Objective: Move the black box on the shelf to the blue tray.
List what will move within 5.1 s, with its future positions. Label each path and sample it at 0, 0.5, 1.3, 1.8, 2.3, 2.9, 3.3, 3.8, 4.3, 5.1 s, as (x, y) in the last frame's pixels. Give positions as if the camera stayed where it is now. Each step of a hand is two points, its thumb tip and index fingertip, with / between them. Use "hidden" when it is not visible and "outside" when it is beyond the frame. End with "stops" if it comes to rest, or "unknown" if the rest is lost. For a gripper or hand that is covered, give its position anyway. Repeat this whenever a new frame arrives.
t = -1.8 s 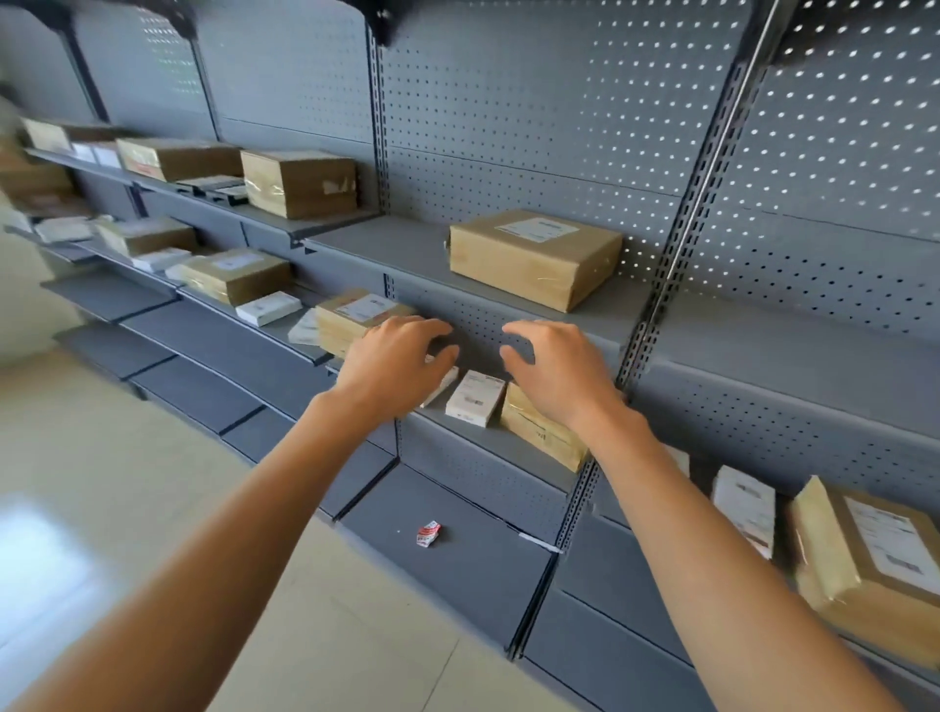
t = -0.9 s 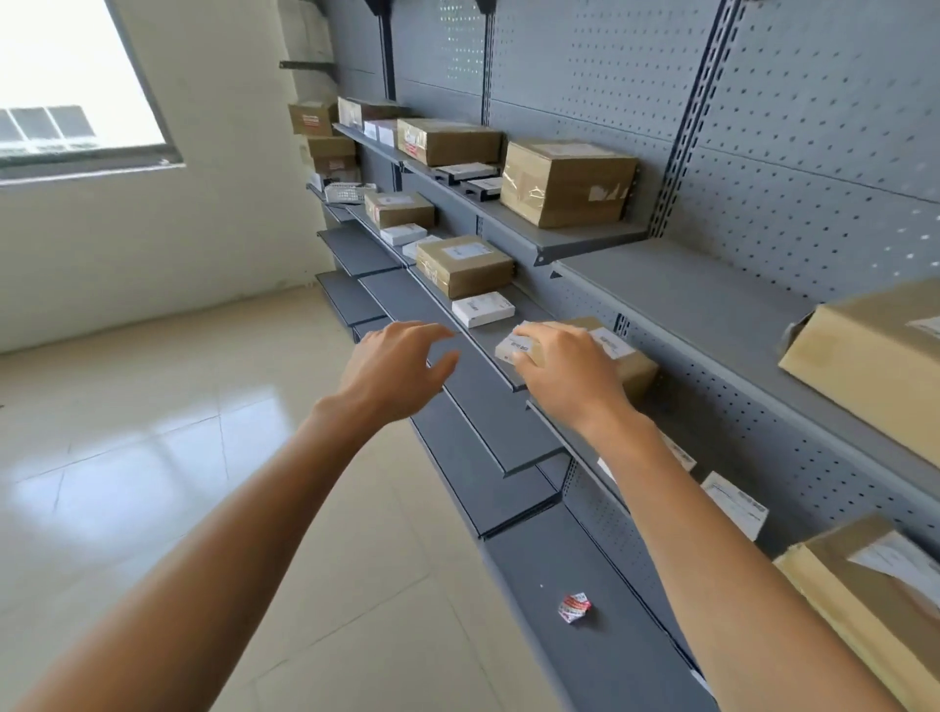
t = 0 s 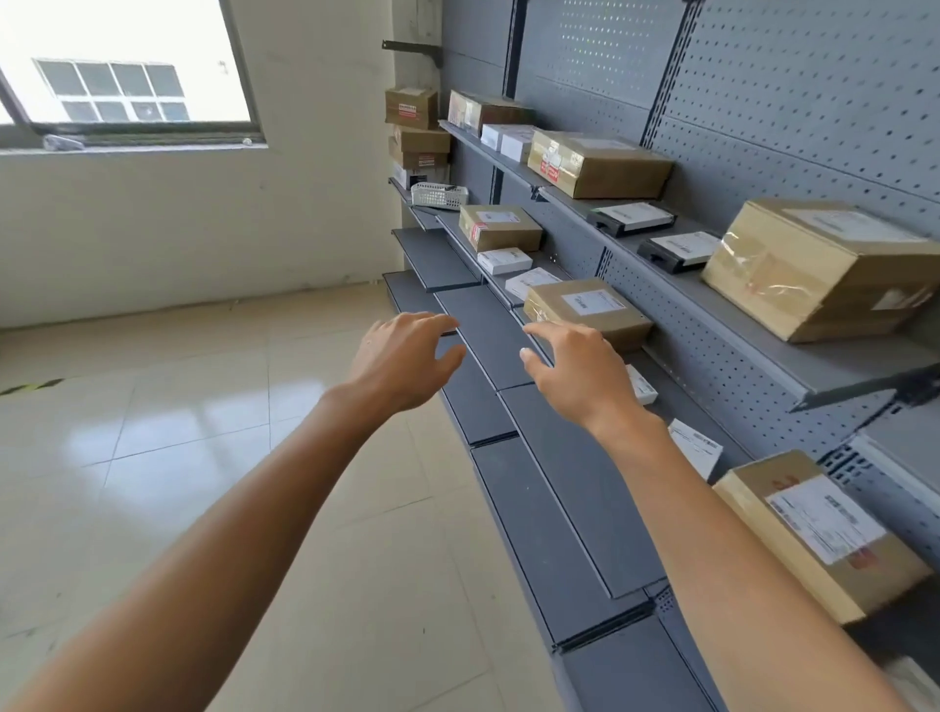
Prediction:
flat black box with white label: (632, 217) (632, 217) (632, 217) (632, 217) (625, 219) (619, 212) (645, 195) (691, 255) (863, 529) hidden
flat black box with white label: (681, 250) (681, 250) (681, 250) (681, 250) (678, 249) (670, 242) (688, 225) (769, 327) outside hidden
left hand: (462, 343)/(456, 321) (517, 268)/(513, 246) (625, 222)/(632, 205) (618, 226)/(619, 220) (600, 226)/(611, 217) (584, 221)/(598, 209) (599, 209)/(617, 193) (623, 273)/(651, 251) (713, 517)/(780, 504) unknown
right hand: (527, 348)/(528, 322) (570, 272)/(570, 266) (647, 232)/(658, 225) (635, 243)/(647, 246) (632, 253)/(646, 251) (626, 249)/(638, 247) (631, 235)/(661, 227) (670, 332)/(715, 326) outside unknown

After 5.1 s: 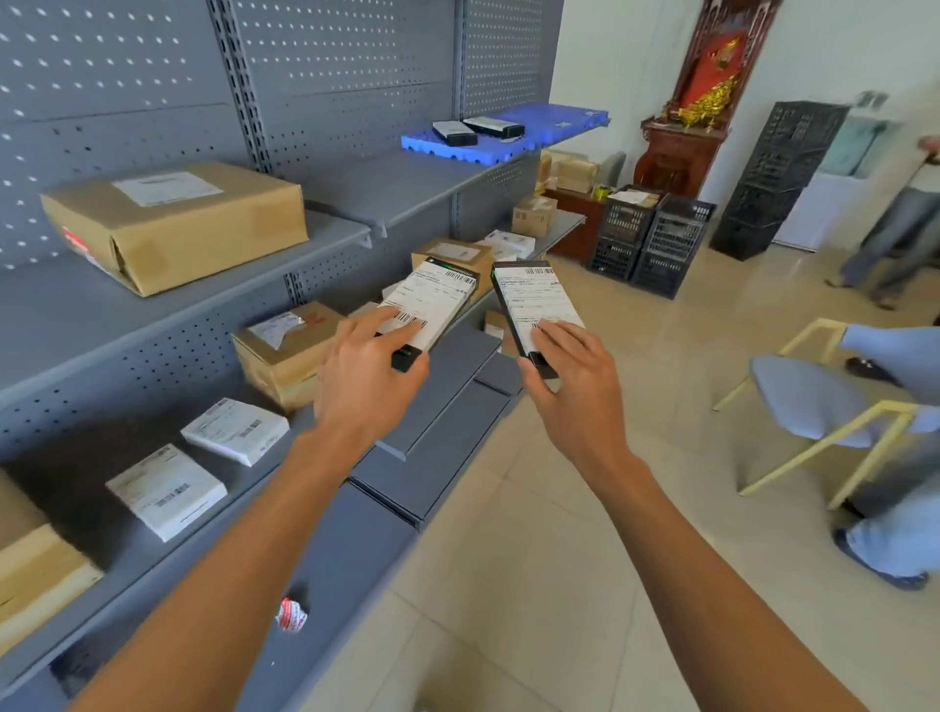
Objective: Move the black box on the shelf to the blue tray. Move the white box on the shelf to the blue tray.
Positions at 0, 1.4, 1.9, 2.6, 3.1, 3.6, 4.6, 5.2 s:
flat black box with white label: (426, 307) (506, 152) (474, 122) (446, 131) (441, 135) (444, 133) (433, 128) (433, 128)
flat black box with white label: (536, 307) (577, 137) (541, 110) (517, 103) (514, 103) (517, 99) (544, 93) hidden
left hand: (418, 357)/(414, 326) (523, 156)/(514, 142) (493, 122)/(485, 112) (474, 119)/(467, 112) (470, 125)/(462, 116) (477, 119)/(466, 111) (493, 125)/(472, 118) (513, 232)/(476, 229)
right hand: (525, 361)/(539, 329) (574, 157)/(577, 151) (537, 130)/(540, 122) (509, 117)/(510, 118) (501, 121)/(504, 121) (509, 118)/(506, 110) (507, 123)/(496, 119) (506, 225)/(479, 225)

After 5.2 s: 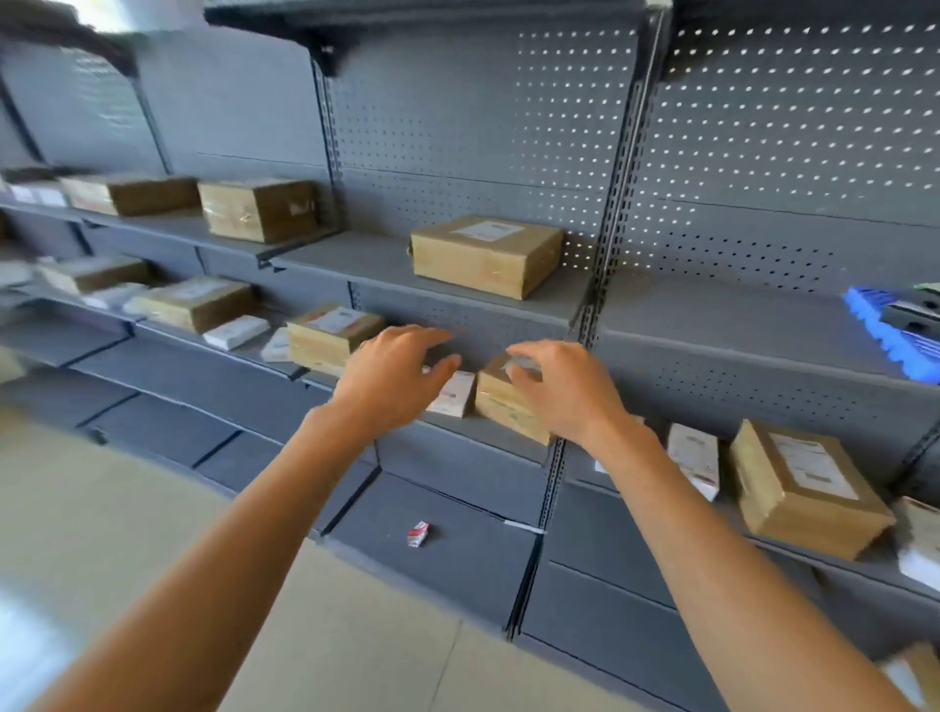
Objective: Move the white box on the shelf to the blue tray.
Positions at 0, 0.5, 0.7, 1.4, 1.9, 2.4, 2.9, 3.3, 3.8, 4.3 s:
left hand: (458, 355)/(450, 332) (160, 388)/(157, 368) (114, 354)/(106, 341) outside outside outside outside outside outside (28, 190)/(37, 183)
right hand: (511, 362)/(505, 346) (220, 380)/(222, 364) (169, 345)/(170, 333) (6, 279)/(4, 273) outside outside outside outside (24, 187)/(32, 181) (33, 192)/(46, 187)

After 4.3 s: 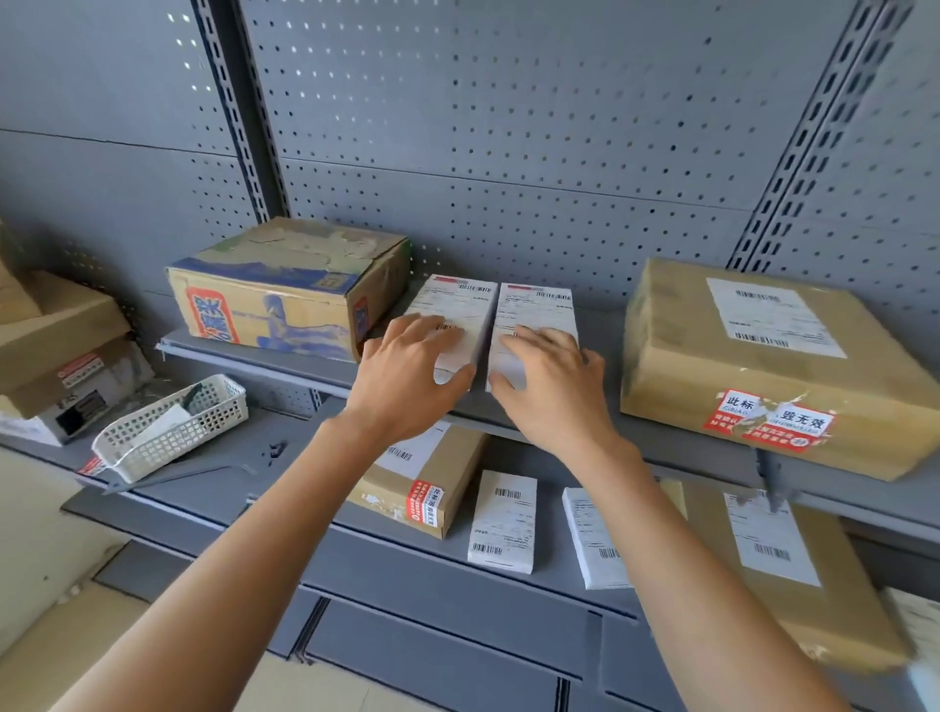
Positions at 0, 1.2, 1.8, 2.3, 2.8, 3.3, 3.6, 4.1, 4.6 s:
thick white box with hang tab: (446, 323) (421, 344) (392, 318) (577, 350) outside hidden hidden hidden hidden
thick white box with label: (533, 332) (542, 370) (547, 355) (833, 457) hidden hidden hidden hidden hidden
left hand: (470, 363)/(460, 326) (437, 390)/(430, 346) (395, 385)/(397, 338) (566, 446)/(580, 380) outside unknown
right hand: (495, 370)/(502, 342) (489, 421)/(510, 378) (488, 417)/(512, 378) (731, 541)/(782, 494) unknown

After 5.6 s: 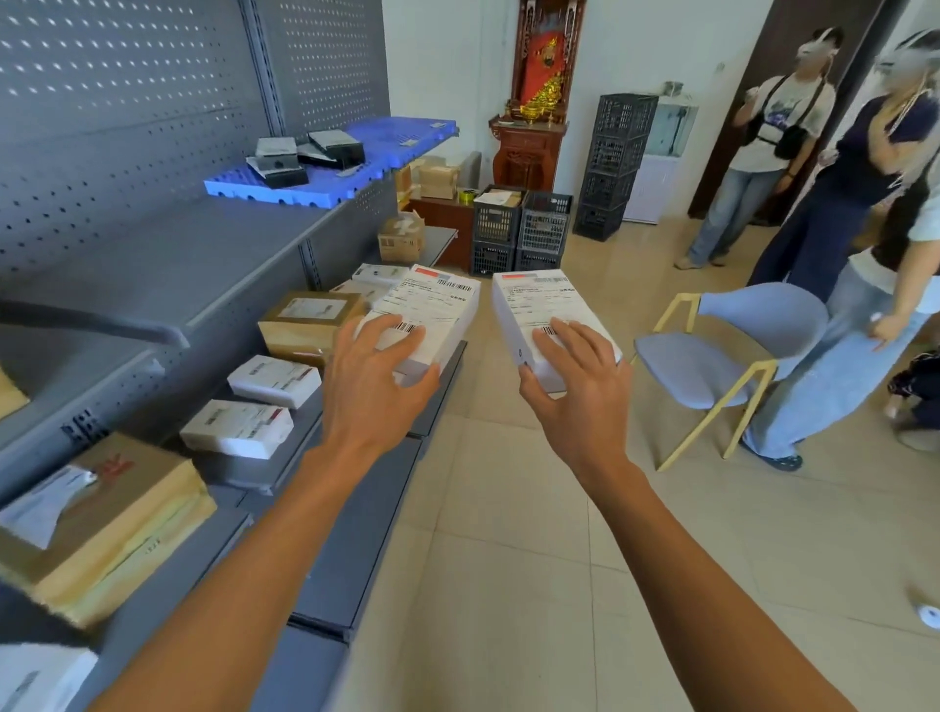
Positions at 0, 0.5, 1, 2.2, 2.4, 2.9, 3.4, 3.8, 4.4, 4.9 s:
thick white box with hang tab: (423, 319) (440, 227) (472, 170) (379, 111) (362, 115) (352, 125) (356, 132) stops
thick white box with label: (551, 323) (534, 243) (542, 184) (430, 118) (411, 115) (389, 119) (388, 125) stops
left hand: (430, 369)/(411, 332) (443, 259)/(430, 235) (479, 190)/(466, 174) (397, 115)/(382, 109) (382, 119)/(368, 111) (377, 124)/(359, 117) (383, 131)/(362, 123) (391, 132)/(379, 125) (425, 159)/(410, 155) (445, 208)/(432, 211)
right hand: (528, 369)/(542, 337) (512, 268)/(524, 245) (528, 199)/(536, 182) (431, 125)/(430, 116) (416, 122)/(413, 114) (400, 124)/(396, 121) (399, 131)/(392, 124) (406, 130)/(400, 125) (427, 155)/(418, 150) (453, 206)/(446, 208)

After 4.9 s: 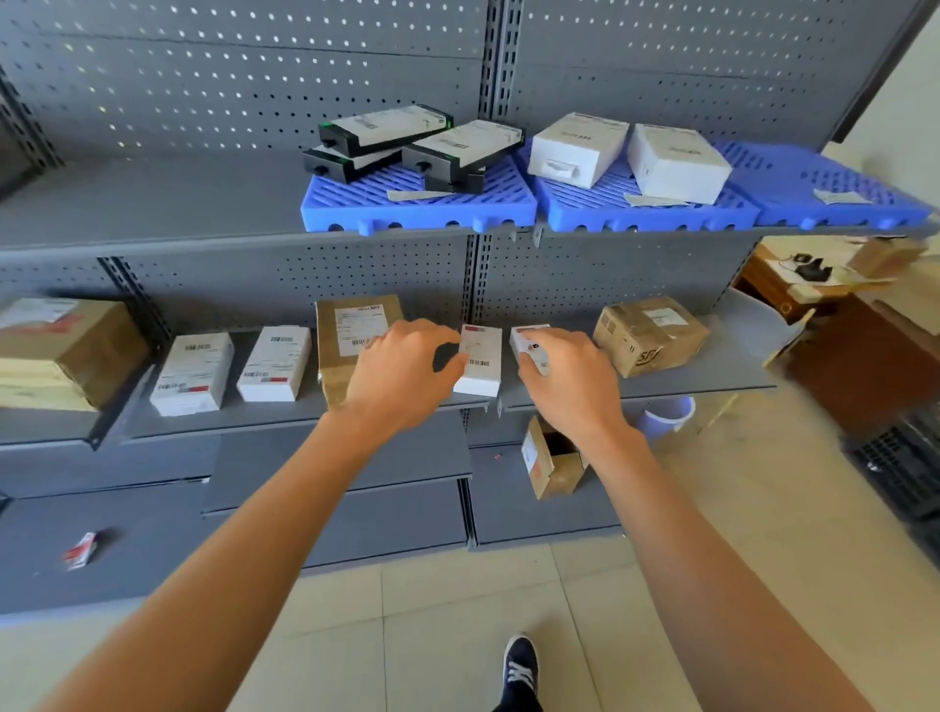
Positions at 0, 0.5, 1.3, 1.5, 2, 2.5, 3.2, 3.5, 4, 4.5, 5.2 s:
slim white box with red stripe: (479, 360) (479, 360) (479, 360) (479, 360) (479, 357) (488, 364) (567, 363) (655, 371) (757, 330) (741, 209) (600, 88)
slim white box with red stripe and product picture: (530, 346) (530, 346) (530, 346) (530, 346) (540, 357) (548, 367) (655, 382) (762, 389) (889, 355) (865, 231) (711, 115)
left hand: (463, 349)/(458, 335) (520, 371)/(515, 359) (501, 384)/(486, 357) (505, 381)/(483, 350) (500, 389)/(485, 355) (499, 402)/(493, 369) (570, 412)/(570, 371) (665, 428)/(654, 378) (773, 405)/(767, 335) (783, 271)/(762, 201) (642, 119)/(612, 80)
right hand: (531, 355)/(527, 348) (572, 371)/(569, 362) (535, 391)/(544, 363) (526, 386)/(539, 351) (530, 388)/(537, 361) (541, 396)/(548, 373) (642, 414)/(657, 390) (756, 435)/(775, 399) (901, 421)/(917, 374) (889, 291)/(914, 236) (728, 152)/(737, 112)

